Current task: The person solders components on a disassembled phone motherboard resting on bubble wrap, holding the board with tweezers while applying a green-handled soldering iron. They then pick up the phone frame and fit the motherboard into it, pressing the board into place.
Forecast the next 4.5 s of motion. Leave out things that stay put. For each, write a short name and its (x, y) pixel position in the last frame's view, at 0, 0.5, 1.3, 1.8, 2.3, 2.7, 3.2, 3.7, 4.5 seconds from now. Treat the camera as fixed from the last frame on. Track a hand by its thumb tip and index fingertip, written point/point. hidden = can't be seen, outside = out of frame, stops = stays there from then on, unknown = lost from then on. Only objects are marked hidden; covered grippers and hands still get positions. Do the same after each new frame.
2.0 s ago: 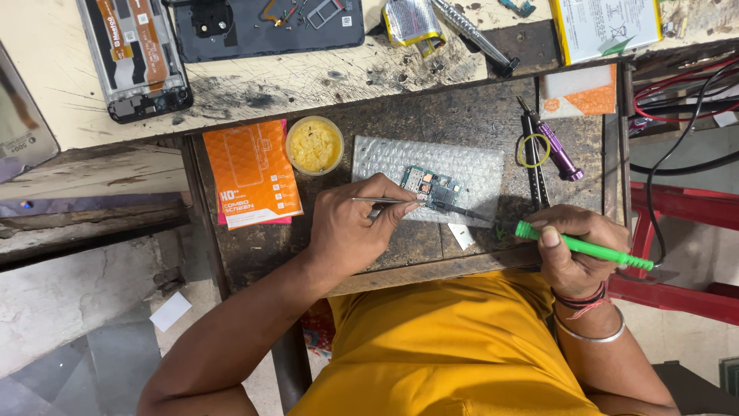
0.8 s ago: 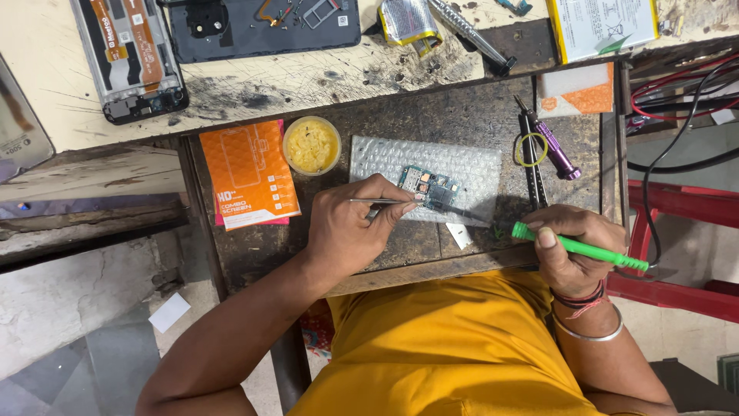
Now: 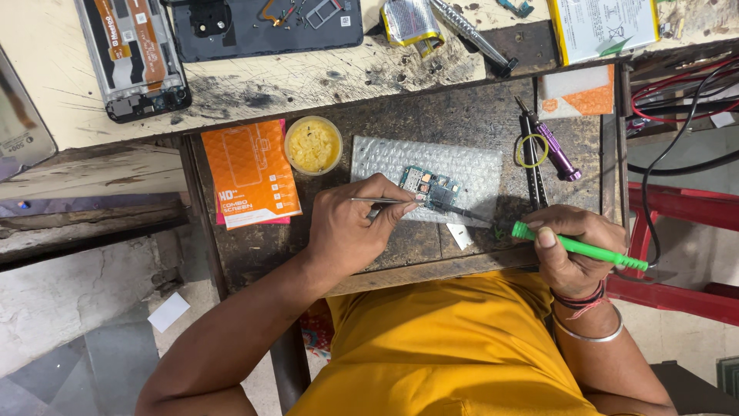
silver metal tweezers: (385, 201) (384, 201) (375, 197) (375, 177) (382, 179) (370, 192) (397, 203) (605, 13) outside
phone motherboard: (428, 190) (428, 189) (430, 185) (431, 162) (433, 166) (427, 173) (424, 170) (419, 166) (428, 186)
left hand: (412, 204)/(403, 200) (411, 204)/(402, 201) (409, 202)/(403, 194) (407, 179)/(400, 178) (417, 185)/(414, 176) (404, 198)/(398, 189) (414, 210)/(404, 198) (414, 199)/(406, 167) (413, 209)/(420, 159)
right hand: (541, 225)/(544, 228) (541, 226)/(543, 228) outside outside unknown

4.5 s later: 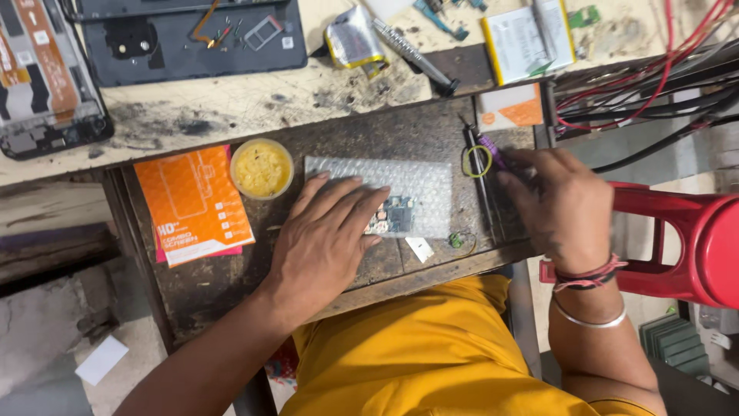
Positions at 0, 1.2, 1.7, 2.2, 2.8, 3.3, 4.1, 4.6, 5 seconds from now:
orange and grey toothbrush: hidden outside (497, 183) (471, 183) (478, 182) (466, 203) (480, 188) (467, 181) (458, 181)
left hand: (377, 239)/(381, 188) (377, 230)/(378, 179) (375, 241)/(376, 182) (380, 226)/(380, 170) (379, 232)/(381, 176) (380, 230)/(380, 181) (378, 234)/(380, 183) (370, 230)/(373, 181) (367, 229)/(372, 180)
right hand: (504, 173)/(515, 153) outside (537, 161)/(538, 162) (503, 181)/(493, 172) (509, 191)/(503, 182) (491, 208)/(484, 195) (499, 189)/(493, 177) (488, 177)/(481, 169) (484, 172)/(479, 164)

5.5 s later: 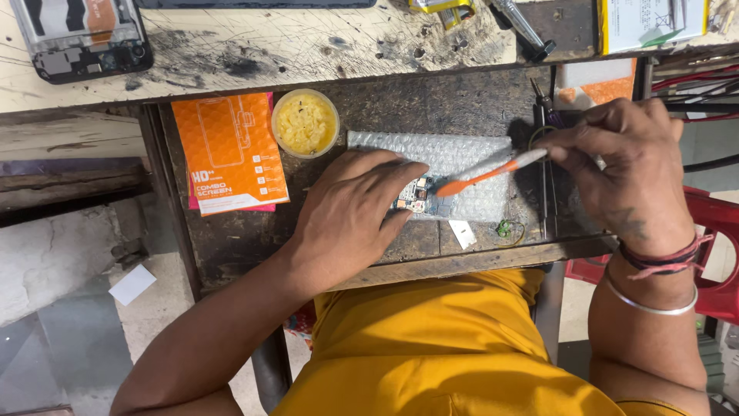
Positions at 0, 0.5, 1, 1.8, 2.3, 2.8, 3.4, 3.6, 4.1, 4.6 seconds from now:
phone motherboard: (423, 195) (423, 195) (424, 192) (421, 196) (420, 195) (422, 194) (430, 199) (429, 199) (468, 240) (528, 210)
orange and grey toothbrush: (522, 161) (519, 158) (504, 172) (518, 157) (504, 171) (512, 166) (694, 64) outside outside outside
left hand: (407, 215)/(420, 163) (406, 216)/(420, 164) (406, 215)/(419, 163) (405, 218)/(420, 165) (406, 215)/(420, 163) (405, 216)/(419, 164) (409, 222)/(424, 168) (413, 222)/(427, 165) (436, 275)/(449, 189) (286, 101)/(174, 6)
right hand: (542, 159)/(536, 147) (543, 155)/(541, 145) (540, 158)/(532, 146) (538, 156)/(542, 148) (538, 158)/(535, 148) (544, 159)/(534, 153) (731, 110)/outside outside (516, 234)/(518, 198) (523, 216)/(531, 199)

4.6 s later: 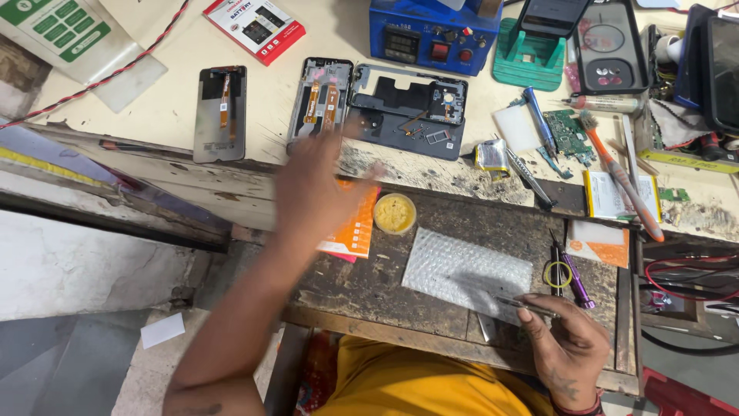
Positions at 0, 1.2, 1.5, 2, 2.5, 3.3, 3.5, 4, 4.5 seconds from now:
phone motherboard: (525, 306) (549, 319) (603, 326) (600, 275) (511, 240) (505, 246) (502, 247) (500, 245) (494, 251)
phone frame with orange flex cables: (320, 104) (331, 128) (342, 168) (489, 286) (484, 276) (480, 275) (479, 277) stops
left hand: (389, 184)/(359, 135) (323, 139)/(314, 131) (340, 204)/(345, 167) (470, 292)/(489, 272) (467, 285)/(479, 271) (464, 283)/(475, 273) (463, 284)/(474, 271) (465, 285)/(476, 270) (465, 278)/(479, 270)
right hand: (522, 311)/(528, 298) (549, 329)/(572, 312) (609, 327)/(602, 318) (602, 294)/(621, 254) (539, 247)/(541, 230) (530, 255)/(533, 240) (524, 255)/(526, 239) (525, 253)/(527, 234) (520, 260)/(517, 240)

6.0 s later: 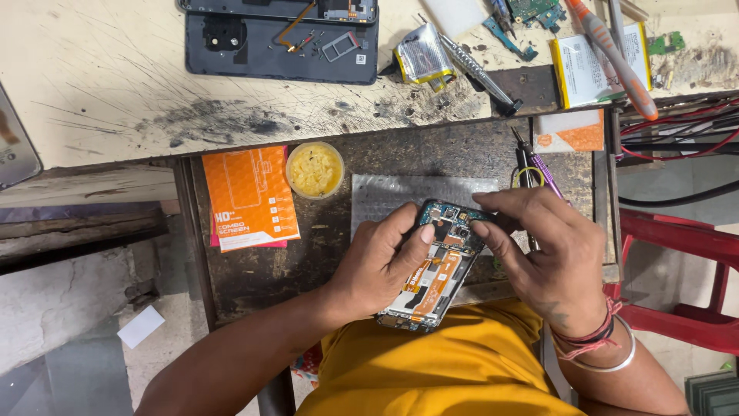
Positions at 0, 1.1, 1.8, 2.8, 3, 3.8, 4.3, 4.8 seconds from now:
phone motherboard: (451, 225) (445, 228) (439, 224) (439, 226) (436, 227) (435, 222) (430, 216) (431, 216)
left hand: (433, 231)/(436, 234) (433, 236)/(433, 233) (429, 234)/(434, 228) (432, 239)/(434, 232) (432, 240)/(433, 231) (429, 233)/(433, 227) (424, 226)/(427, 219) (422, 228)/(425, 219)
right hand: (478, 225)/(482, 203) (458, 238)/(463, 207) (473, 230)/(465, 207) (469, 222)/(463, 212) (466, 220)/(465, 213) (464, 222)/(458, 203) (463, 247)/(471, 205) (446, 236)/(465, 199)

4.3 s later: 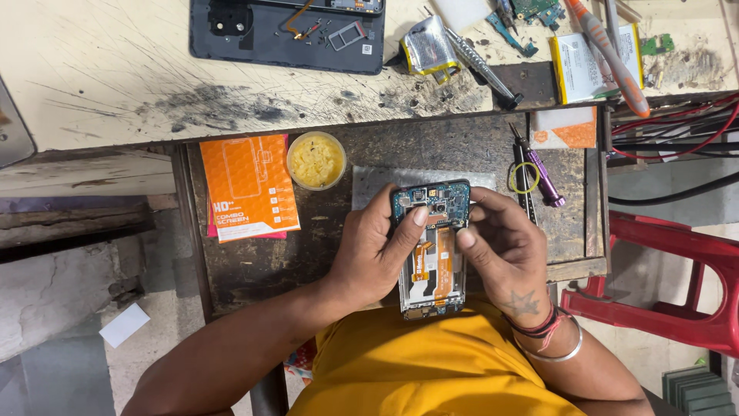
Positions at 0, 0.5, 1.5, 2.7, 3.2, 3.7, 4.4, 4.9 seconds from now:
left hand: (426, 212)/(428, 206) (424, 214)/(426, 206) (417, 207)/(421, 201) (423, 206)/(428, 198) (420, 205)/(424, 210) (427, 203)/(428, 203) (423, 202)/(428, 205) (427, 197)/(434, 195)
right hand: (461, 235)/(469, 195) (446, 224)/(464, 189) (451, 242)/(450, 223) (440, 251)/(440, 219) (441, 249)/(436, 218) (446, 246)/(455, 210) (445, 246)/(440, 216) (439, 255)/(438, 227)

